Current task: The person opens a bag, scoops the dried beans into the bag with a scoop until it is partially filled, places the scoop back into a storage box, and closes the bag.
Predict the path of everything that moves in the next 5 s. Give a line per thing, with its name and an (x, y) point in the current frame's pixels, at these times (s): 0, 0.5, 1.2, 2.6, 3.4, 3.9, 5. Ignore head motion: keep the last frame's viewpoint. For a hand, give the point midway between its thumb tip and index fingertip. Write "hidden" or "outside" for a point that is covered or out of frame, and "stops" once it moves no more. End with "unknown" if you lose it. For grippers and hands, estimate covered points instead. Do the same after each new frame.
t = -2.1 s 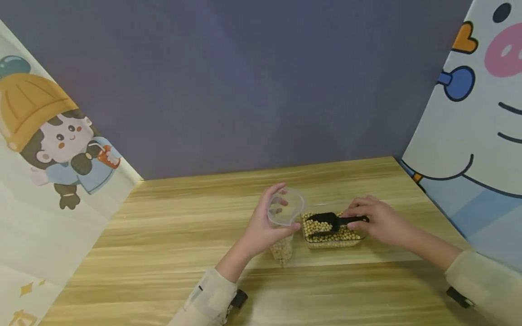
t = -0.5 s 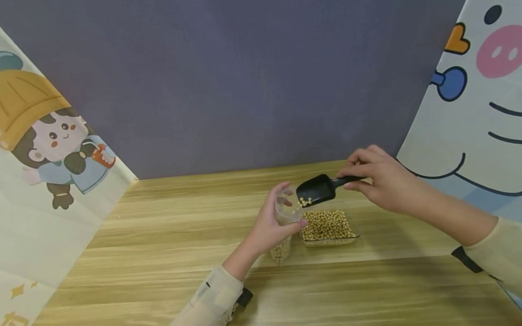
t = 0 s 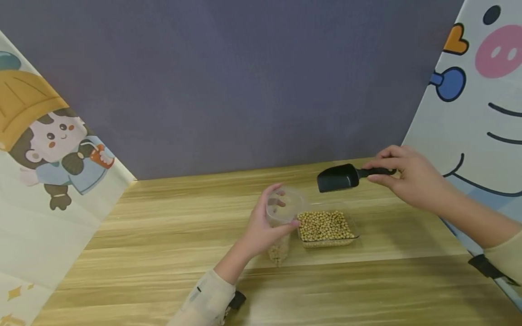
black plastic scoop: (345, 177) (347, 204) (333, 213) (332, 215) (332, 183) (315, 185) (351, 191)
right hand: (371, 178) (364, 202) (349, 213) (350, 214) (355, 180) (336, 180) (372, 187)

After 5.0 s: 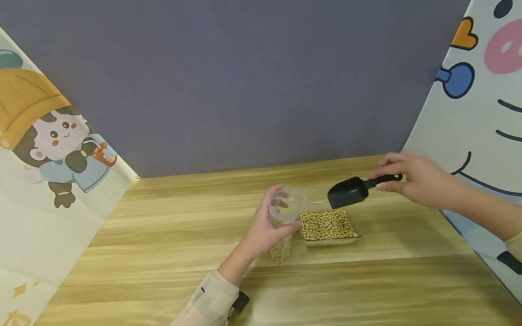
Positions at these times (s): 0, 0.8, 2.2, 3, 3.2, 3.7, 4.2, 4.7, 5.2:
black plastic scoop: (355, 190) (346, 224) (329, 227) (329, 222) (331, 220) (348, 192) (313, 186) (303, 193) (358, 188)
right hand: (376, 186) (363, 222) (344, 231) (349, 224) (352, 221) (373, 191) (339, 187) (319, 186) (374, 180)

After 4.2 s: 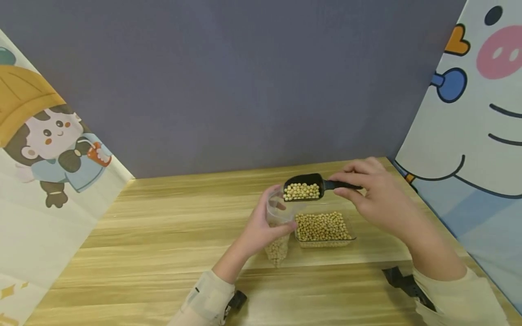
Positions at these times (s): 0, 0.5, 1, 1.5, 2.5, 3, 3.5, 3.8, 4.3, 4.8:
black plastic scoop: (311, 187) (300, 193) (354, 189) (337, 211) (322, 223) stops
right hand: (337, 187) (316, 187) (371, 181) (352, 205) (337, 220) (338, 228) stops

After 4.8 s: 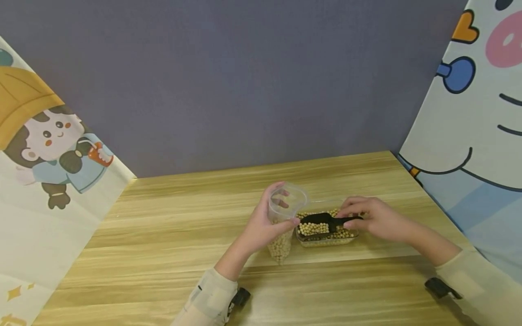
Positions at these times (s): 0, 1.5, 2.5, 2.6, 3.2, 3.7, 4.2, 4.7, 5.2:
black plastic scoop: (322, 224) (328, 183) (329, 180) (340, 180) (350, 203) (342, 208) (329, 213) (350, 217) (333, 221)
right hand: (343, 224) (352, 180) (351, 167) (358, 167) (358, 190) (345, 198) (336, 197) (353, 205) (338, 206)

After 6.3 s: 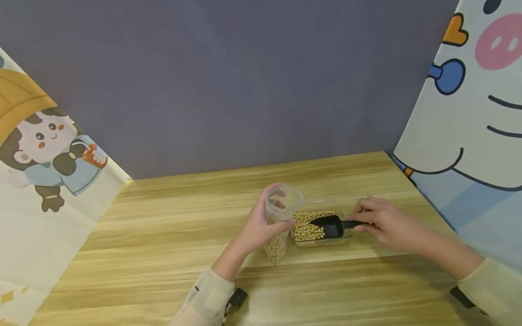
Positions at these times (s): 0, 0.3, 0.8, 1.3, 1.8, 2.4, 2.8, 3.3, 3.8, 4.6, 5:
black plastic scoop: (334, 226) (325, 227) (320, 228) (333, 218) (329, 183) (313, 188) (320, 191) (340, 204) (332, 209) (325, 219) (319, 223)
right hand: (354, 228) (344, 230) (340, 230) (356, 218) (354, 181) (333, 177) (344, 187) (360, 196) (347, 201) (339, 218) (332, 224)

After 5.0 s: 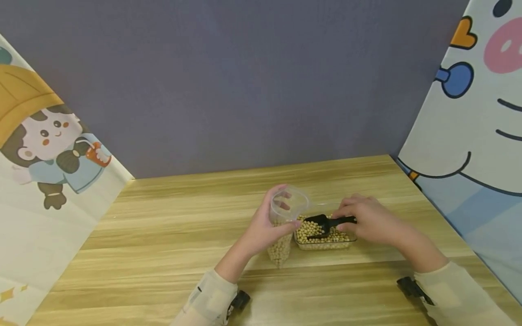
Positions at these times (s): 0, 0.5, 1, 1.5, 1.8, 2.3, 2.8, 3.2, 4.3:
black plastic scoop: (323, 225) (324, 225) (331, 219) (336, 215) (342, 207) (338, 190) (315, 194) (307, 193) (341, 224)
right hand: (337, 227) (339, 226) (348, 220) (355, 215) (363, 206) (364, 190) (331, 189) (323, 186) (354, 219)

